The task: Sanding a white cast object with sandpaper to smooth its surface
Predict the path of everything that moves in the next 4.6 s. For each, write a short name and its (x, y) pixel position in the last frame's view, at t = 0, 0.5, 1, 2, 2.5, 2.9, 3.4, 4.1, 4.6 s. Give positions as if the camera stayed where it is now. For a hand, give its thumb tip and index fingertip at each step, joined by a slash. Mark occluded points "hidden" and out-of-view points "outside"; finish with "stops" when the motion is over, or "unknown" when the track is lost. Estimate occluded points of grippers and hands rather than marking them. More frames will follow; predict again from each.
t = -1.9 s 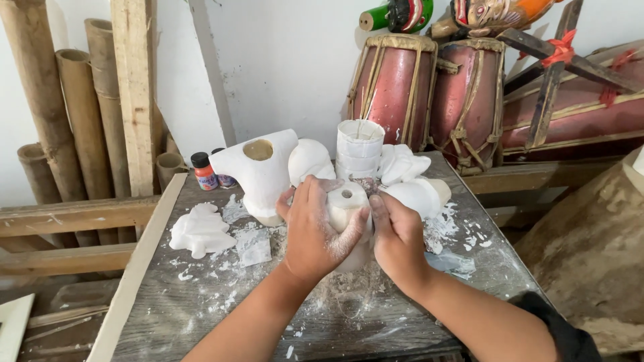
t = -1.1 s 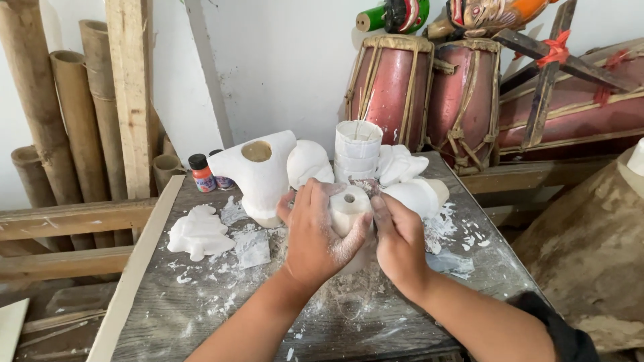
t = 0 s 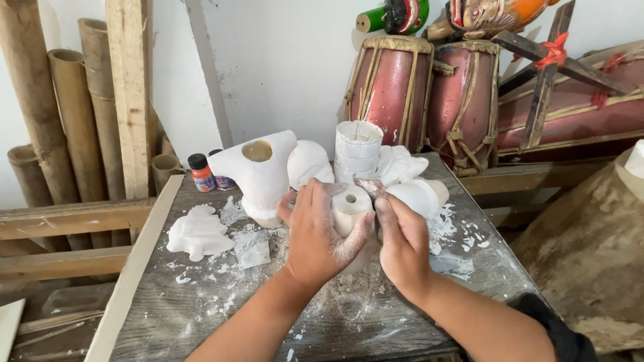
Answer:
piece of sandpaper: (371, 191) (372, 190) (364, 186) (376, 190) (374, 188) (361, 186) (360, 183) (362, 185) (376, 181)
left hand: (371, 217)/(342, 192) (372, 217)/(342, 191) (371, 217)/(343, 191) (369, 215)/(340, 192) (370, 218)/(342, 192) (370, 220)/(343, 192) (370, 215)/(340, 191) (374, 218)/(342, 193) (375, 220)/(328, 188)
right hand: (384, 203)/(371, 232) (383, 199)/(369, 230) (373, 189)/(362, 218) (387, 202)/(375, 229) (387, 203)/(367, 223) (370, 190)/(354, 213) (368, 187)/(352, 209) (375, 197)/(359, 214) (389, 187)/(382, 218)

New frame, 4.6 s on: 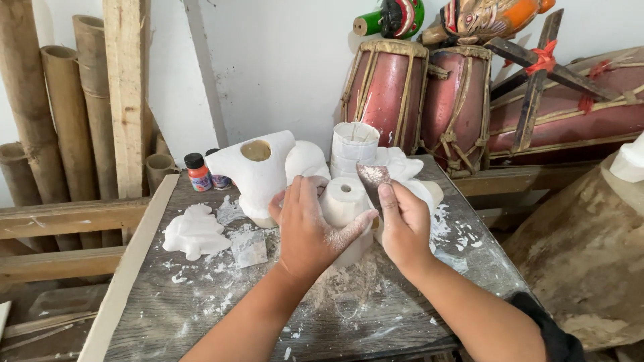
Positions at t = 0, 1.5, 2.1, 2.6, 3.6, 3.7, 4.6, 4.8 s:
white cast puppet head: (346, 221) (361, 229) (350, 233) stops
piece of sandpaper: (373, 180) (387, 171) (390, 176) (369, 186) (377, 185) (371, 193) (372, 179) (365, 196)
left hand: (373, 218)/(327, 186) (377, 234)/(345, 176) (370, 237)/(351, 183) (381, 238)/(357, 192) (382, 237)/(362, 197) (382, 244)/(364, 187) (387, 248)/(364, 206) (388, 242)/(366, 198)
right hand: (386, 186)/(379, 216) (394, 170)/(388, 206) (393, 185)/(382, 178) (370, 204)/(358, 195) (378, 198)/(366, 201) (371, 216)/(358, 222) (384, 184)/(376, 192) (374, 212)/(361, 223)

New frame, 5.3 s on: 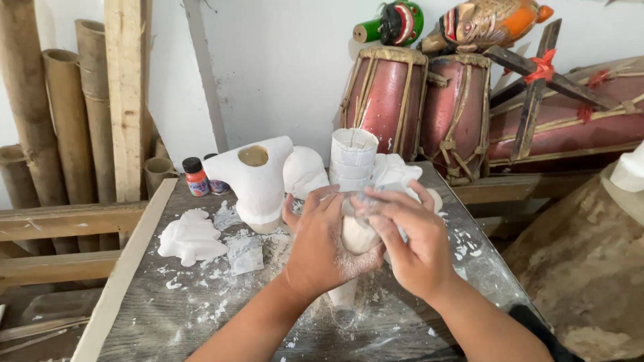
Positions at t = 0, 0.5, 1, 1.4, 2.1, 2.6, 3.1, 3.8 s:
left hand: (394, 263)/(364, 208) (388, 252)/(359, 203) (387, 252)/(361, 204) (382, 251)/(358, 203) (381, 245)/(355, 196) (381, 242)/(353, 196) stops
right hand: (375, 213)/(360, 225) (379, 201)/(364, 206) (379, 194)/(365, 199) (372, 223)/(355, 230) (382, 196)/(371, 200) (379, 200)/(364, 205) (380, 209)/(370, 216) (379, 201)/(371, 203)

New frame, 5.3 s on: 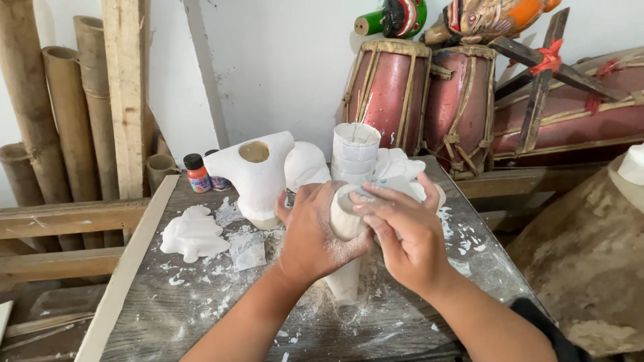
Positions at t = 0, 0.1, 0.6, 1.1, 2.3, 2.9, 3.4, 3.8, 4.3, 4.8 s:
piece of sandpaper: (372, 194) (368, 191) (365, 199) (368, 198) (359, 204) (363, 198) (360, 198) (364, 184) (371, 180) (378, 185)
left hand: (376, 238)/(352, 193) (379, 237)/(353, 193) (385, 247)/(366, 197) (389, 256)/(367, 201) (383, 248)/(362, 198) (385, 244)/(358, 194) (383, 243)/(362, 193) (381, 238)/(354, 194) (380, 234)/(354, 192) (373, 229)/(352, 186)
right hand: (368, 213)/(357, 219) (373, 203)/(364, 210) (371, 218)/(359, 225) (373, 217)/(361, 225) (368, 224)/(352, 232) (368, 218)/(356, 225) (363, 220)/(351, 222) (378, 191)/(368, 194) (379, 188)/(369, 186) (387, 183)/(378, 178)

